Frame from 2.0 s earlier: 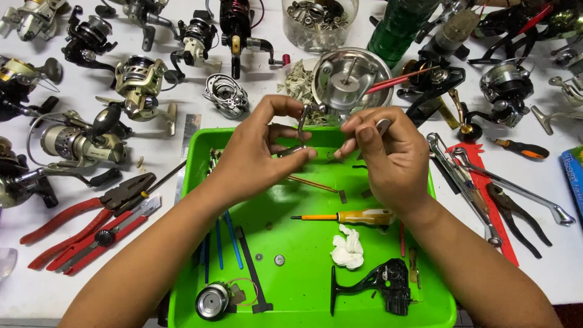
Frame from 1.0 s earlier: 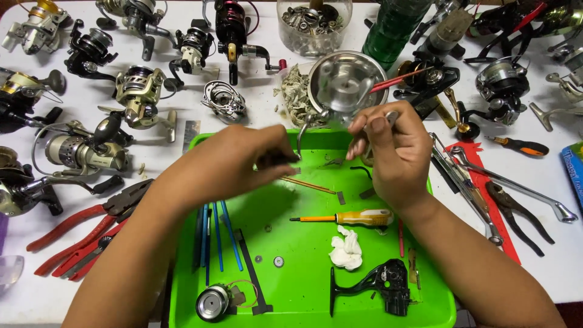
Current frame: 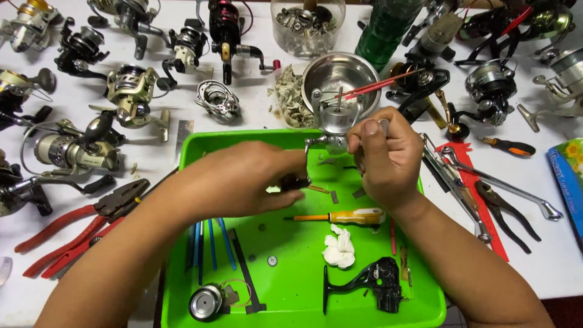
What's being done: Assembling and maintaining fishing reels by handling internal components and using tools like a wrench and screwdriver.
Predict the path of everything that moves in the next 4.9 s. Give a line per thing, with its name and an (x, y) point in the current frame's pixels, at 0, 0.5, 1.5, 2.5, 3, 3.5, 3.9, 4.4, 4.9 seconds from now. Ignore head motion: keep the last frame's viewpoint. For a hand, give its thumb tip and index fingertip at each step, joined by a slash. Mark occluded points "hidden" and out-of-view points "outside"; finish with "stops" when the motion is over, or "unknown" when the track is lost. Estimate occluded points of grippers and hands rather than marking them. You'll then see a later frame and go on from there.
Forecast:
silver spinning reel: (335, 129) (333, 130) (327, 133) (332, 121) (344, 118) (349, 116) (349, 117) (343, 126) (334, 134)
left hand: (297, 198)/(295, 184) (299, 195)/(301, 186) (292, 162)/(294, 167) (298, 123)/(300, 112) (269, 145)/(263, 148) (270, 154)/(281, 151) (268, 157)/(283, 150) (302, 206)/(302, 189) (296, 150)/(302, 143)
right hand: (369, 122)/(363, 140) (369, 120)/(354, 139) (363, 126)/(356, 147) (370, 109)/(364, 130) (391, 104)/(382, 121) (395, 106)/(386, 124) (392, 109)/(384, 129) (383, 118)/(374, 137) (369, 127)/(361, 148)

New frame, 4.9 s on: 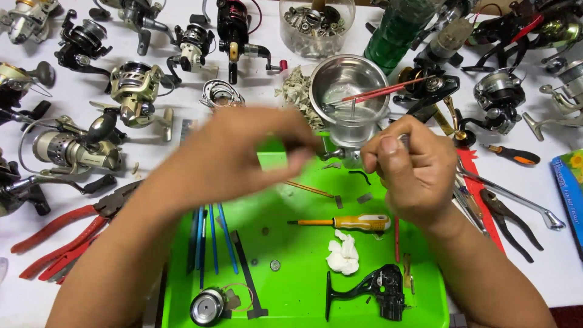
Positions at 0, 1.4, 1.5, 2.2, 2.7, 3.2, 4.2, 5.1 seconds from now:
silver spinning reel: (350, 144) (378, 126) (371, 129) (343, 133) (317, 123) (295, 114) (271, 122) (291, 102)
left hand: (310, 159)/(317, 153) (224, 66)/(222, 99) (228, 60)/(229, 90) (304, 138)/(347, 106) (308, 134)/(326, 101) (299, 114)/(303, 84) (271, 112)/(277, 116) (235, 137)/(242, 139)
right hand: (386, 138)/(374, 158) (453, 116)/(432, 135) (443, 117)/(424, 138) (431, 123)/(420, 143) (387, 118)/(374, 118) (375, 103)/(389, 74) (330, 245)/(296, 223) (227, 302)/(222, 298)

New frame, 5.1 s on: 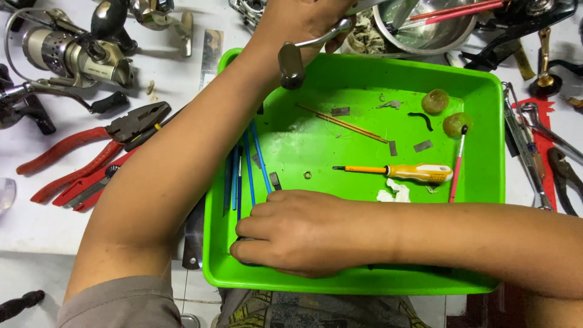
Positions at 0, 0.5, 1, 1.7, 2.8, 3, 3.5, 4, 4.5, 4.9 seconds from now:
silver spinning reel: (339, 18) (326, 16) (329, 17) (333, 11) (345, 5) (344, 6) (331, 25) (334, 31) (340, 8) outside
black and silver reel spool: (246, 252) (366, 146) (386, 146) (442, 121) (360, 203) (365, 204) (359, 202) stops
small brass nut: (307, 175) (307, 175) (307, 175) (307, 175) (307, 175) (307, 175) (307, 175) (329, 162) (353, 147) (447, 73)
left hand: (264, 62)/(269, 67) (277, 71)/(281, 77) outside/(335, 19) (362, 1)/(325, 18) (377, 26)/outside (374, 24)/outside outside/(330, 20) outside/(323, 20) outside/(321, 25) outside
right hand: (258, 251)/(252, 247) (388, 159)/(372, 118) (411, 130)/(372, 122) (457, 132)/(454, 92) (364, 222)/(343, 194) (393, 175)/(386, 141) (347, 226)/(339, 191) (318, 181)/(321, 182) (357, 151)/(349, 143) (460, 77)/(446, 62)

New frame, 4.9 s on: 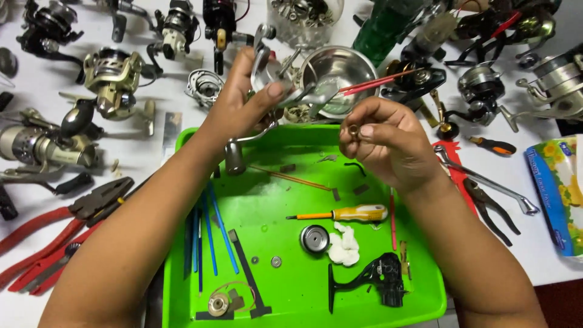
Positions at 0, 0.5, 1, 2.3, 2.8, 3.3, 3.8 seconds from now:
silver spinning reel: (276, 84) (280, 108) (285, 117) (280, 105) (282, 101) (286, 104) (285, 107)
small brass nut: (354, 131) (355, 135) (352, 132) (293, 106) (292, 106) (295, 109) (296, 112)
left hand: (280, 87)/(276, 68) (283, 126)/(283, 90) (293, 133)/(286, 95) (290, 116)/(281, 94) (283, 106)/(283, 93) (285, 111)/(282, 98) (291, 118)/(283, 99)
right hand: (363, 133)/(353, 123) (362, 139)/(354, 125) (357, 138)/(350, 124) (297, 107)/(299, 101) (295, 108)/(297, 99) (299, 111)/(299, 101) (299, 116)/(302, 105)

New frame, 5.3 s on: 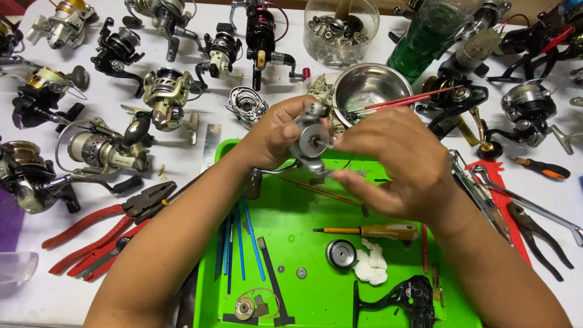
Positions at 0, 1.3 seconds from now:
silver spinning reel: (310, 141) (325, 131)
small brass nut: (314, 141) (332, 130)
left hand: (298, 131)/(324, 126) (326, 128)/(322, 124)
right hand: (334, 173)/(341, 151) (333, 136)/(339, 133)

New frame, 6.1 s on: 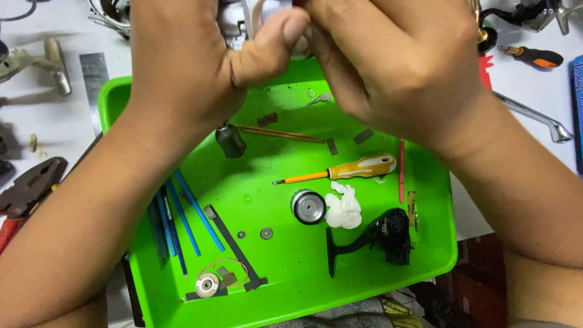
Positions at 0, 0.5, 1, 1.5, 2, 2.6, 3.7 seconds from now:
silver spinning reel: hidden hidden hidden (151, 33) (198, 36) (194, 48) (211, 77)
small brass nut: hidden hidden hidden hidden (188, 5) (188, 34) (210, 77)
crumpled white tissue: (343, 207) (343, 207) (343, 207) (343, 212) (355, 234) stops
silver ring wrench: hidden hidden hidden (479, 125) (479, 125) (479, 125) (491, 122)
right hand: (315, 5)/(310, 15) (297, 2)/(324, 20) (341, 66)/(366, 51) (352, 215)/(356, 201) (392, 215)/(357, 197) (465, 114)/(468, 99) (475, 104)/(476, 99)

